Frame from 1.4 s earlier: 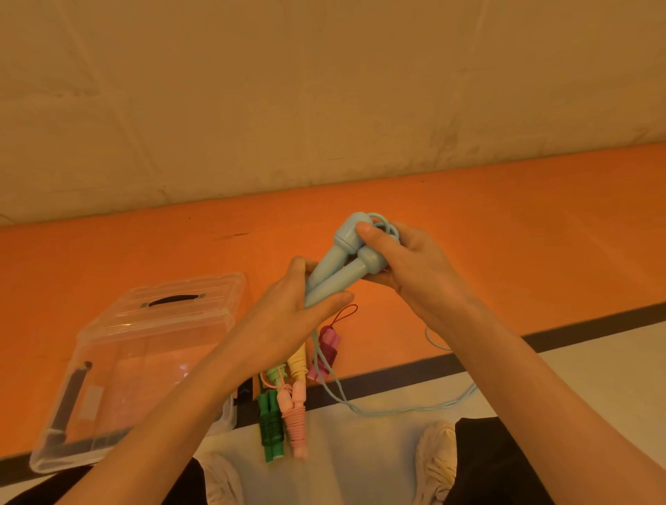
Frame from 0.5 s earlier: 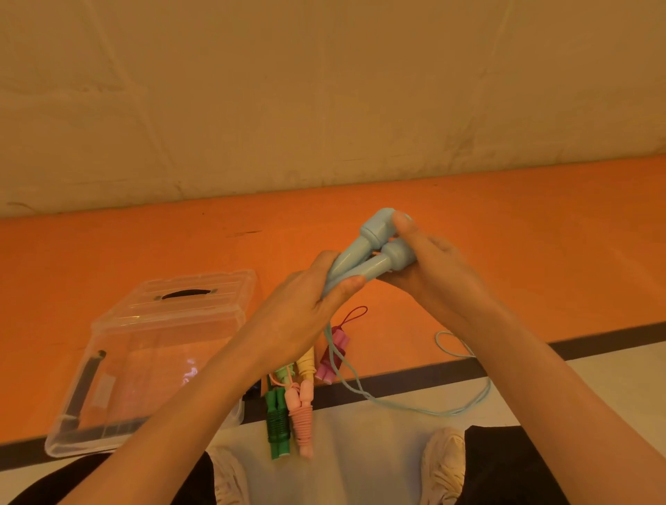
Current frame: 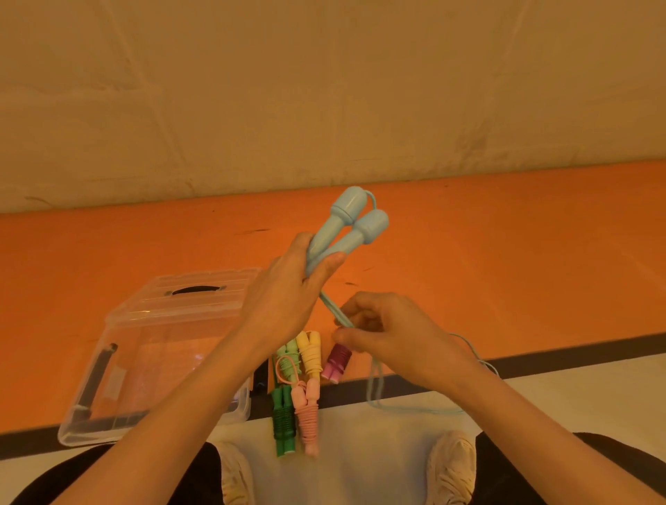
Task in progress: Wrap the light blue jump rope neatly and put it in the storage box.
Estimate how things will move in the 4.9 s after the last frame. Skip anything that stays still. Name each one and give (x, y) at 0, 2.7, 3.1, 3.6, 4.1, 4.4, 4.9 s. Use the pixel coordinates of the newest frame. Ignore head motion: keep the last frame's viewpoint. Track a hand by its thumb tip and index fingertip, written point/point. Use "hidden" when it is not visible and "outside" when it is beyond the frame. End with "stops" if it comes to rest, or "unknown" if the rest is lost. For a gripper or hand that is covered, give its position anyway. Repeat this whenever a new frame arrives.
light blue jump rope: (333, 237) (429, 355) (372, 312) (433, 367) (329, 237) (314, 236) (317, 256)
left hand: (342, 253)/(330, 251) (436, 406)/(444, 312) (374, 351)/(366, 315) (429, 403)/(430, 340) (338, 267)/(323, 241) (322, 263)/(305, 239) (333, 282)/(311, 224)
right hand: (330, 331)/(333, 327) (375, 245)/(388, 235) (416, 253)/(406, 244) (410, 242)/(403, 243) (390, 275)/(389, 279) (371, 341)/(370, 344) (368, 376)/(361, 373)

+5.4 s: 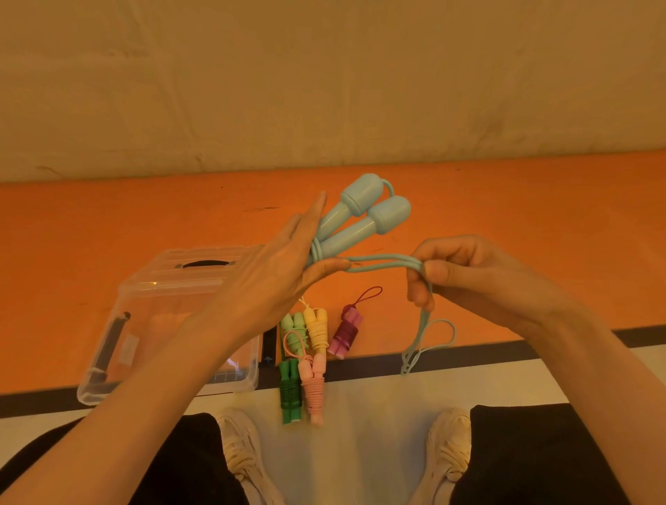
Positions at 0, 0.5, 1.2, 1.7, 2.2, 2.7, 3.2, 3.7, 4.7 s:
light blue jump rope: (339, 231) (358, 254) (334, 259) (386, 321) (392, 327) (393, 323) (362, 292) (342, 244) (300, 223)
left hand: (350, 267)/(330, 185) (349, 273)/(337, 208) (327, 287)/(313, 232) (384, 338)/(370, 260) (393, 358)/(379, 307) (389, 353)/(386, 300) (371, 331)/(365, 275) (349, 272)/(336, 227) (324, 247)/(298, 195)
right hand: (425, 265)/(408, 278) (353, 328)/(344, 343) (453, 188)/(456, 186) (394, 196)/(397, 201) (385, 210)/(387, 215) (387, 216)/(387, 219) (417, 210)/(406, 198) (401, 234)/(406, 236) (393, 270)/(383, 282)

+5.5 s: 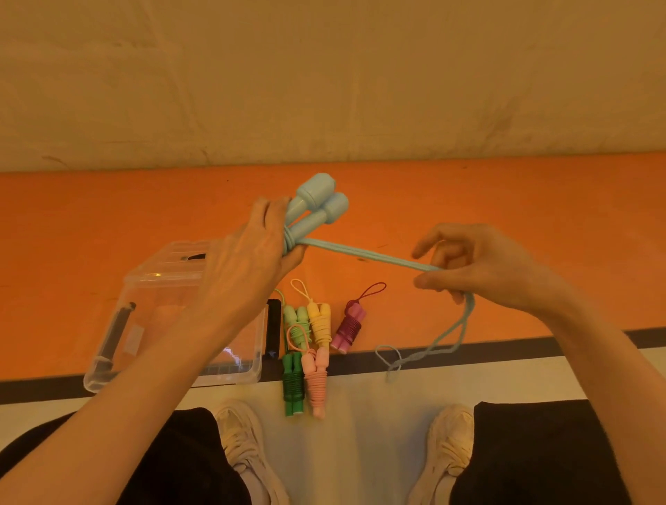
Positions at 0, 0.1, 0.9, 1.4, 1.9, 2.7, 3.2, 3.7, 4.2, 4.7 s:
light blue jump rope: (302, 220) (302, 224) (367, 306) (378, 312) (346, 272) (326, 215) (296, 216) (307, 219) (321, 228) (281, 218)
left hand: (303, 250)/(287, 213) (303, 254)/(288, 220) (362, 327)/(362, 285) (382, 341)/(387, 281) (351, 298)/(357, 244) (340, 241)/(321, 204) (315, 234)/(291, 203) (320, 242)/(300, 205) (330, 260)/(305, 221) (288, 236)/(266, 205)
right hand: (412, 286)/(408, 264) (427, 259)/(426, 259) (391, 185)/(393, 201) (383, 203)/(382, 215) (413, 212)/(414, 202) (387, 277)/(383, 281) (383, 292)/(377, 301) (405, 285)/(402, 304) (382, 302)/(376, 322) (447, 229)/(444, 227)

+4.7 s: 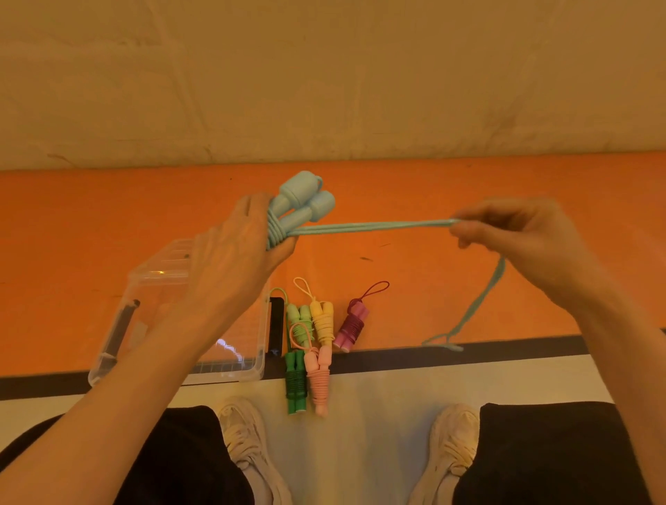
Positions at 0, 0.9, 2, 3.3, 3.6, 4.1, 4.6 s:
light blue jump rope: (285, 216) (365, 312) (361, 252) (343, 245) (349, 248) (305, 227) (326, 256)
left hand: (292, 233)/(270, 202) (380, 332)/(371, 297) (377, 281)/(369, 226) (355, 265)/(339, 219) (358, 271)/(340, 225) (312, 241)/(295, 202) (340, 274)/(326, 237)
right hand: (452, 227)/(449, 225) (403, 185)/(404, 190) (404, 210)/(410, 230) (447, 318)/(433, 320) (412, 319)/(399, 321) (435, 293)/(417, 290) (454, 177)/(453, 175)

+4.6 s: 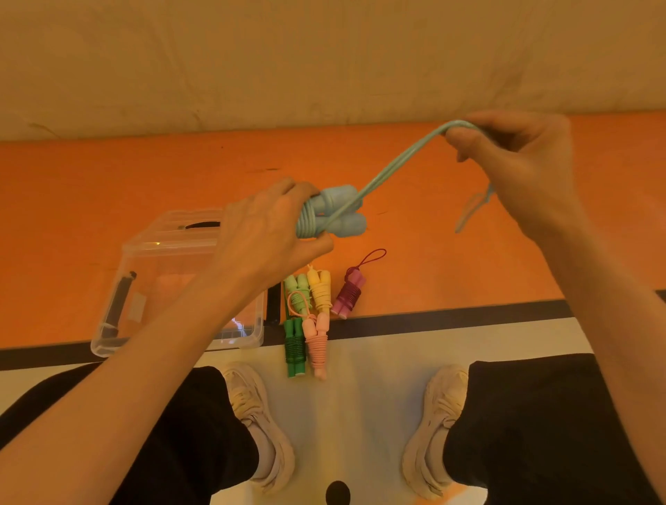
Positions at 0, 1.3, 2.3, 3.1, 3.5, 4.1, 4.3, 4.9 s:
light blue jump rope: (316, 216) (354, 246) (302, 178) (320, 199) (324, 201) (309, 194) (299, 198) (358, 260)
left hand: (331, 234)/(317, 197) (364, 271)/(363, 222) (330, 193)/(293, 155) (345, 222)/(314, 181) (344, 230)/(318, 186) (328, 218)/(302, 179) (313, 223)/(293, 183) (362, 284)/(362, 245)
right hand: (451, 125)/(449, 122) (391, 163)/(392, 158) (420, 256)/(414, 257) (400, 255)/(380, 264) (393, 255)/(364, 263) (438, 246)/(405, 246) (471, 239)/(473, 248) (443, 113)/(438, 117)

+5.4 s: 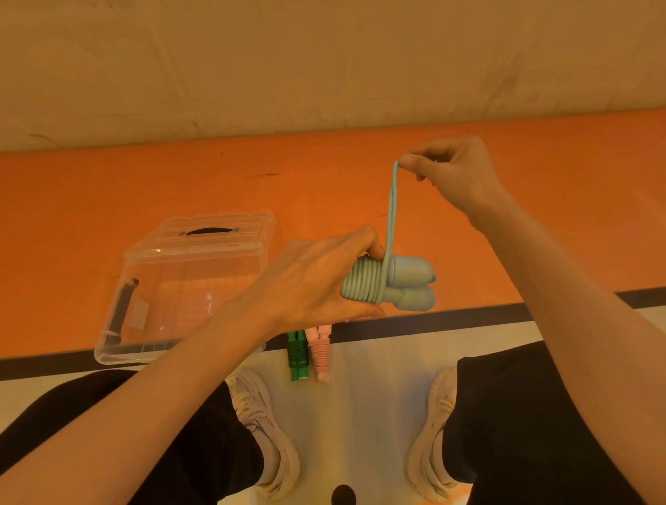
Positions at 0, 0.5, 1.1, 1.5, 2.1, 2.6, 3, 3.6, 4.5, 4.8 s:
light blue jump rope: (378, 281) (389, 278) (317, 200) (296, 184) (328, 203) (295, 192) (345, 246) (375, 268) (321, 197) (326, 204)
left hand: (388, 317)/(377, 260) (407, 317)/(396, 239) (340, 223)/(307, 181) (322, 198)/(281, 163) (350, 228)/(316, 186) (320, 210)/(289, 178) (351, 271)/(346, 232) (384, 300)/(368, 239) (346, 210)/(310, 174) (354, 218)/(313, 184)
right hand: (401, 155)/(403, 165) (396, 173)/(396, 173) (406, 188)/(402, 192) (401, 256)/(390, 256) (381, 255)/(368, 258) (416, 231)/(423, 246) (409, 169)/(406, 183) (375, 179)/(377, 191) (371, 219)/(358, 226) (361, 234)/(356, 253)

